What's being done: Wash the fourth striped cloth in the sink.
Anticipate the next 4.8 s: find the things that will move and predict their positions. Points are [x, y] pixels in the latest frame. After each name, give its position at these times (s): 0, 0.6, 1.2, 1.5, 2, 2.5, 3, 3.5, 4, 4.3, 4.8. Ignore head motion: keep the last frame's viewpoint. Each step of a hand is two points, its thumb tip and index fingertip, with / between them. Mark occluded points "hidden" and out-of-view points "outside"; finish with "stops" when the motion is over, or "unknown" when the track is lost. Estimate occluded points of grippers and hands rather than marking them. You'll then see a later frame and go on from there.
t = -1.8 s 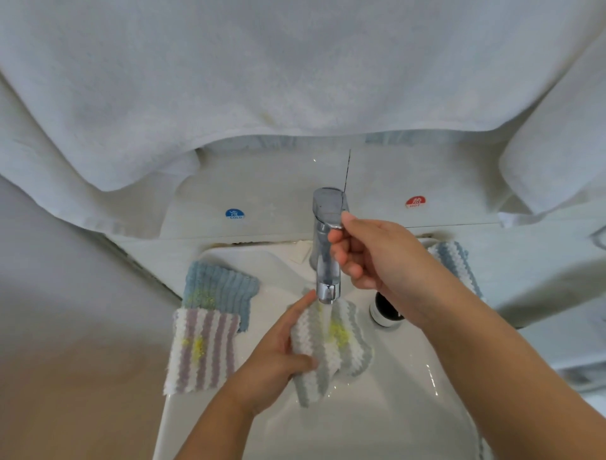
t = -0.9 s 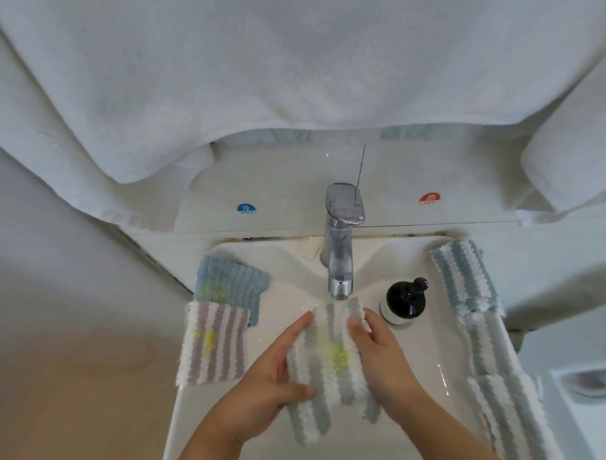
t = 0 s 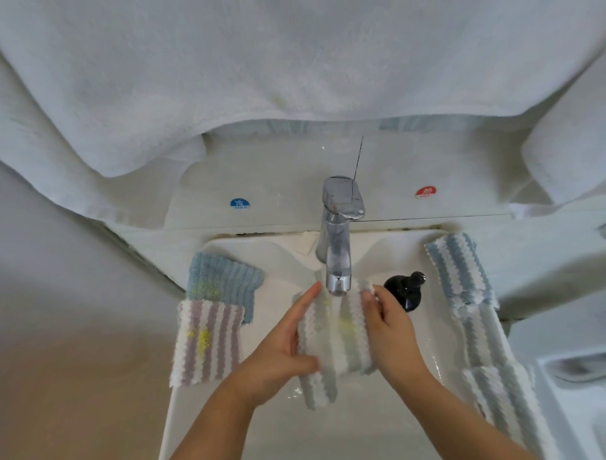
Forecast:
grey and white striped cloth: [334, 337] [339, 340] [341, 339] [351, 342] [387, 329] [389, 316] [383, 312] [386, 316] [369, 333] [357, 337] [334, 376]
left hand: [317, 367]/[323, 290] [328, 367]/[332, 294] [334, 365]/[338, 292] [344, 374]/[348, 302] [389, 357]/[371, 290] [397, 344]/[379, 277] [396, 339]/[378, 273] [393, 345]/[378, 276] [379, 359]/[361, 293] [350, 339]/[334, 305] [309, 315]/[321, 357]
right hand: [365, 291]/[352, 295] [363, 187]/[352, 246] [378, 291]/[374, 322] [375, 318]/[358, 312] [413, 324]/[405, 326] [399, 245]/[384, 258] [401, 257]/[384, 268] [399, 241]/[385, 254] [392, 330]/[368, 317] [387, 311]/[358, 308] [343, 315]/[332, 337]

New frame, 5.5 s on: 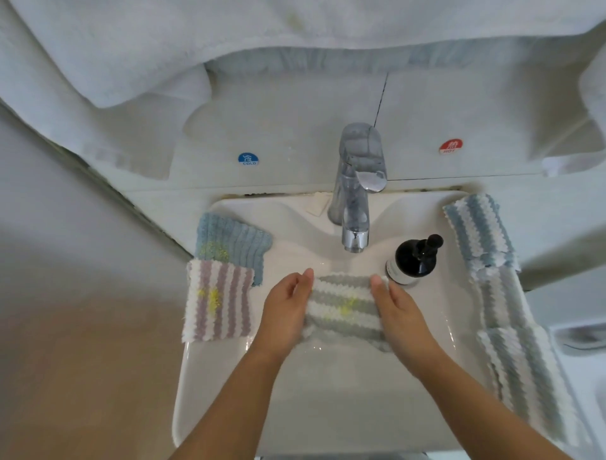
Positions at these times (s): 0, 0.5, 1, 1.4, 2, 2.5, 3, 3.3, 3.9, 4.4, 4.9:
grey and white striped cloth: [344, 310] [339, 325] [351, 311] [343, 312] [349, 311] [352, 302] [340, 315] [344, 313] [344, 310] [356, 303] [345, 312]
left hand: [311, 268]/[306, 300] [322, 268]/[337, 299] [337, 273]/[354, 300] [320, 261]/[339, 286] [327, 257]/[348, 282] [334, 256]/[352, 283] [317, 255]/[336, 282] [319, 252]/[340, 278] [317, 255]/[339, 281] [336, 261]/[359, 287] [323, 253]/[344, 281]
right hand: [371, 276]/[357, 296] [343, 279]/[348, 312] [355, 256]/[345, 287] [345, 264]/[341, 295] [355, 260]/[351, 292] [356, 249]/[351, 280] [345, 269]/[345, 302] [348, 268]/[346, 298] [345, 262]/[342, 293] [360, 247]/[355, 278] [348, 268]/[344, 301]

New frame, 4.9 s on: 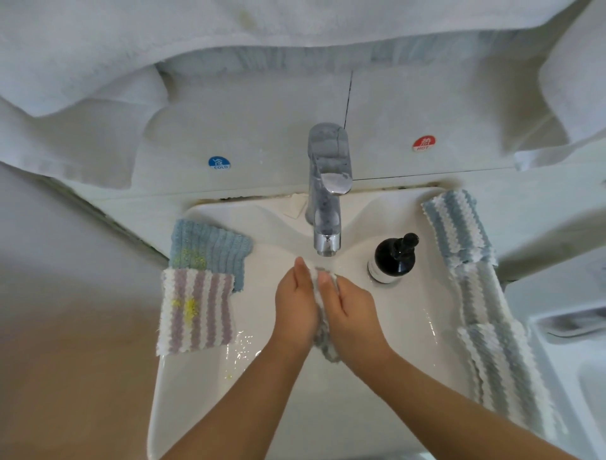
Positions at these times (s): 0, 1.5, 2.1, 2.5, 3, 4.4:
grey and white striped cloth: [322, 316] [325, 293] [330, 305] [321, 310] [331, 315] [329, 310]
left hand: [299, 257]/[321, 284] [302, 272]/[321, 271] [313, 257]/[326, 294] [302, 249]/[318, 283] [311, 261]/[326, 298] [305, 247]/[320, 279]
right hand: [323, 272]/[321, 305] [344, 255]/[331, 270] [328, 257]/[328, 289] [321, 270]/[321, 303] [328, 253]/[330, 284] [326, 257]/[328, 285]

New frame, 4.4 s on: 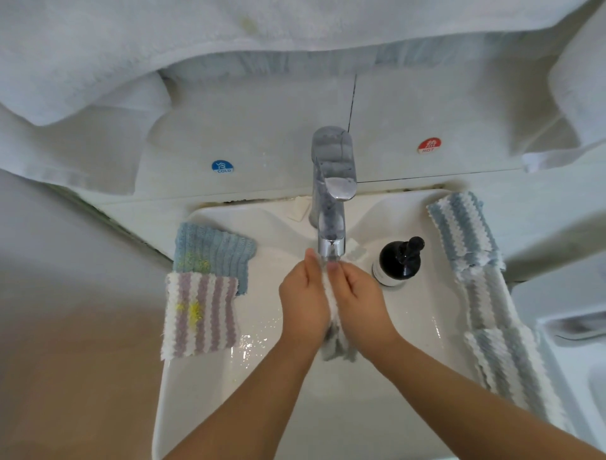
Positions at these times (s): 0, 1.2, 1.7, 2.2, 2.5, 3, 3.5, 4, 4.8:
grey and white striped cloth: [333, 315] [327, 313] [328, 307] [338, 313] [331, 316] [320, 307] [315, 311] [323, 294] [332, 301]
left hand: [309, 251]/[325, 283] [300, 247]/[322, 279] [302, 250]/[322, 280] [318, 256]/[338, 286] [311, 256]/[334, 285] [306, 268]/[303, 296] [315, 264]/[322, 270] [287, 268]/[297, 277] [315, 253]/[333, 285]
right hand: [330, 261]/[332, 290] [326, 261]/[330, 294] [323, 260]/[325, 292] [331, 252]/[334, 281] [327, 261]/[329, 290] [348, 281]/[339, 300] [325, 275]/[313, 288] [345, 265]/[339, 271] [328, 252]/[330, 278]

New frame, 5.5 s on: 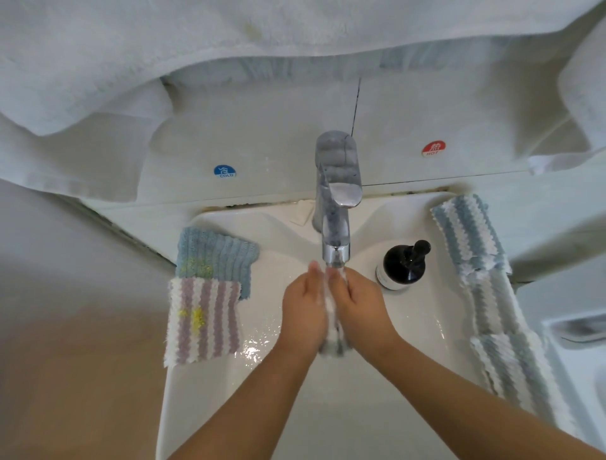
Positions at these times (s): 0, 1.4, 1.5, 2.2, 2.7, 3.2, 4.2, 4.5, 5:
grey and white striped cloth: [332, 315] [328, 316] [338, 316] [328, 314] [343, 316] [321, 307] [319, 304] [324, 294] [325, 307]
left hand: [313, 258]/[333, 290] [312, 255]/[331, 286] [323, 262]/[340, 292] [306, 250]/[329, 279] [327, 267]/[345, 292] [299, 250]/[318, 281] [306, 266]/[326, 290] [303, 273]/[320, 269] [286, 253]/[304, 291]
right hand: [329, 269]/[334, 298] [327, 267]/[327, 296] [334, 258]/[335, 283] [328, 269]/[332, 302] [337, 256]/[341, 282] [319, 292]/[328, 332] [333, 259]/[322, 275] [348, 259]/[334, 276] [348, 256]/[347, 289]

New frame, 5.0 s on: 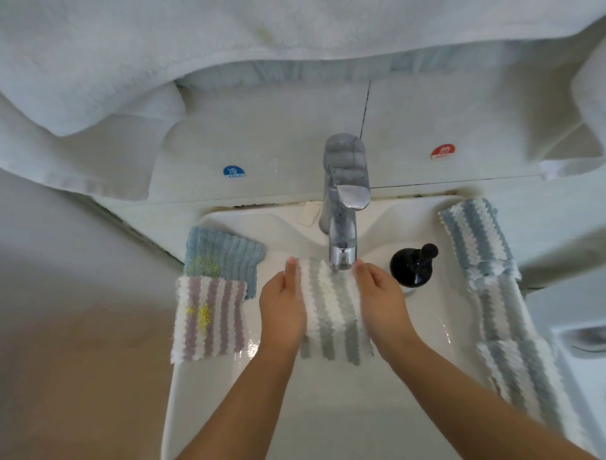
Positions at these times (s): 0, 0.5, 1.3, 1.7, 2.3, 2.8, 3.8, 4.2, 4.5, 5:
grey and white striped cloth: [330, 308] [345, 317] [331, 317] [341, 320] [339, 317] [329, 321] [336, 300] [330, 314] [322, 315] [321, 300]
left hand: [292, 254]/[310, 292] [332, 269]/[350, 294] [316, 249]/[342, 280] [329, 264]/[352, 289] [324, 262]/[349, 283] [314, 250]/[339, 278] [314, 256]/[336, 268] [329, 286]/[340, 280] [331, 279]/[328, 287] [302, 251]/[298, 287]
right hand: [354, 258]/[353, 291] [343, 265]/[336, 291] [330, 275]/[327, 303] [341, 267]/[342, 294] [338, 266]/[338, 294] [325, 278]/[330, 311] [364, 285]/[361, 306] [356, 261]/[334, 263] [334, 282]/[327, 280] [343, 271]/[335, 277]

